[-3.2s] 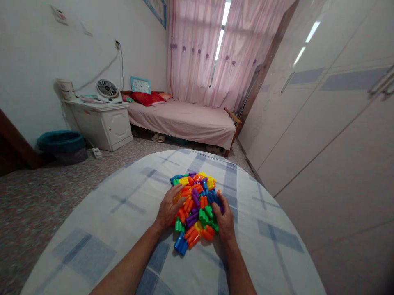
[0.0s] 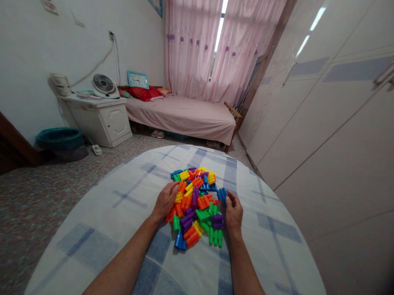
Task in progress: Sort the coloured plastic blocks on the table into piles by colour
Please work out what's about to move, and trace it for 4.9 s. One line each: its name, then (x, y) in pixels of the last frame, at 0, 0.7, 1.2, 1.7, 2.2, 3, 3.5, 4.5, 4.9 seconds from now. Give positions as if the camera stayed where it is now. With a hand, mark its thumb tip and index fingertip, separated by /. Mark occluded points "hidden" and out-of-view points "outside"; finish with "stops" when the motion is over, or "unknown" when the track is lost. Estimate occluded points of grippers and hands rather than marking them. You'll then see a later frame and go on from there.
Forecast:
left hand: (178, 186)/(181, 182) (184, 192)/(183, 182) (180, 189)/(182, 186) (178, 186)/(181, 184) (185, 192)/(187, 185) (185, 192)/(188, 188) (169, 183)/(171, 178) (202, 207)/(206, 200) (174, 179)/(176, 177)
right hand: (227, 196)/(226, 192) (199, 208)/(204, 192) (206, 199)/(208, 187) (167, 246)/(168, 213) (194, 205)/(192, 198) (227, 197)/(226, 193) (236, 199)/(235, 197) (217, 198)/(213, 193) (217, 198)/(213, 193)

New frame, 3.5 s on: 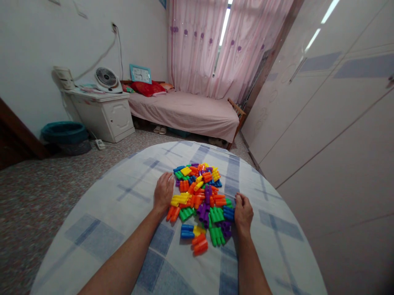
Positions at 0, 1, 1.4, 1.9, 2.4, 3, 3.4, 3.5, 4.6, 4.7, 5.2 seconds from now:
left hand: (172, 178)/(174, 174) (204, 202)/(209, 196) (176, 175)/(179, 173) (200, 160)/(196, 161) (212, 175)/(209, 172) (214, 202)/(220, 196) (214, 270)/(221, 261) (210, 258)/(214, 257) (184, 171)/(186, 169) (193, 170)/(195, 170) (207, 161)/(204, 168)
right hand: (238, 196)/(237, 194) (219, 195)/(216, 190) (219, 195)/(216, 190) (224, 195)/(220, 190) (226, 194)/(228, 189) (230, 194)/(227, 187) (231, 193)/(227, 187) (231, 193)/(227, 187) (232, 177)/(231, 174) (228, 175)/(227, 173) (225, 170)/(224, 170)

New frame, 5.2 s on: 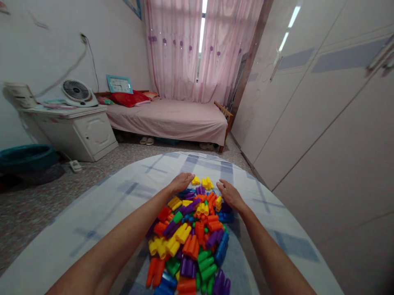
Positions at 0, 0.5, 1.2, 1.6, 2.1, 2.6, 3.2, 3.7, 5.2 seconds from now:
pile of coloured plastic blocks: (192, 231) (193, 235) (193, 243) (194, 249) (194, 257) (194, 275) stops
orange two-peg block: hidden hidden hidden hidden hidden hidden (166, 251) (166, 259) hidden
left hand: (195, 176)/(194, 184) (206, 174)/(205, 183) (159, 213)/(162, 204) (173, 214)/(174, 200) (196, 284)/(183, 227) (170, 237)/(171, 219) (173, 246)/(175, 231) (173, 267)/(164, 256) (131, 228)/(137, 218)
right hand: (218, 183)/(217, 181) (207, 182)/(206, 180) (229, 211)/(227, 201) (228, 222)/(231, 205) (201, 280)/(216, 235) (247, 235)/(244, 222) (242, 231)/(241, 221) (240, 233)/(237, 222) (239, 235)/(235, 223)

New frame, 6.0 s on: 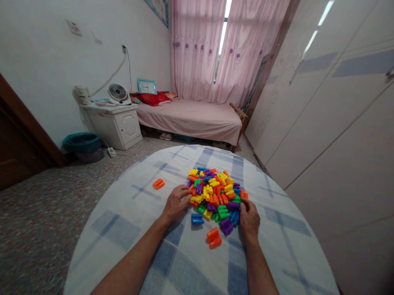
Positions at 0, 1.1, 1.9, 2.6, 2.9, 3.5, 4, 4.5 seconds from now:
orange two-peg block: (192, 190) (157, 188) (156, 191) stops
green two-peg block: hidden hidden hidden (212, 192) (214, 197) (215, 197) (202, 192) (180, 188)
purple block: hidden hidden hidden (202, 196) (208, 201) (208, 203) hidden hidden
left hand: (190, 195)/(193, 193) (160, 185)/(162, 181) (191, 195)/(195, 196) (202, 199)/(201, 192) (206, 204)/(207, 198) (204, 203)/(208, 199) (199, 198)/(200, 189) (178, 192)/(179, 187)
right hand: (243, 204)/(241, 199) (243, 204)/(241, 199) (243, 204)/(241, 199) (230, 200)/(228, 191) (217, 202)/(218, 191) (219, 200)/(219, 192) (226, 200)/(223, 193) (254, 206)/(253, 200)

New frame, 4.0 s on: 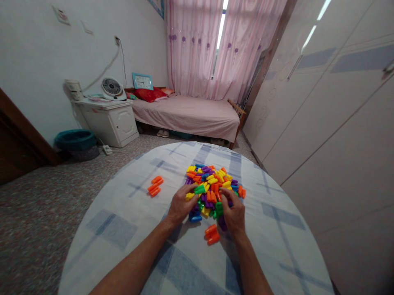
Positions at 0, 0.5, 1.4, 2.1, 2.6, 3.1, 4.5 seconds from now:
green two-peg block: (199, 189) (178, 186) (170, 195) (175, 170) stops
orange two-peg block: hidden hidden hidden (191, 176) (191, 176) (176, 166) (156, 175)
left hand: (196, 195)/(198, 187) (176, 189)/(177, 184) (168, 199)/(170, 195) (174, 173)/(173, 172) (191, 179)/(193, 175) (175, 171)/(177, 168) (182, 191)/(186, 190)
right hand: (224, 197)/(221, 190) (251, 202)/(251, 196) (247, 202)/(245, 197) stops

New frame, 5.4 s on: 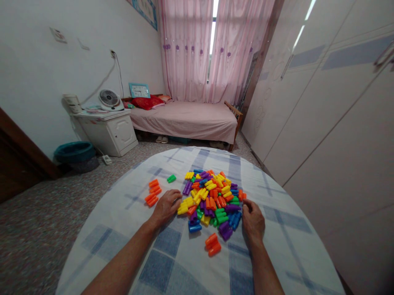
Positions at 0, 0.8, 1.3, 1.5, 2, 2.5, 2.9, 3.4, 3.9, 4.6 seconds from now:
blue two-peg block: (198, 171) (198, 171) (200, 171) (199, 171) (183, 161) (183, 166) stops
blue two-peg block: hidden hidden (203, 183) (203, 183) (203, 183) (203, 183) (204, 182) (194, 172) (178, 166) (179, 167)
left hand: (180, 200)/(183, 198) (194, 175)/(196, 170) (196, 174)/(198, 170) (195, 174)/(197, 170) (181, 164)/(182, 160) (180, 167)/(182, 164) (202, 183)/(202, 181) (190, 172)/(191, 172) (175, 167)/(176, 166) (191, 184)/(194, 179)

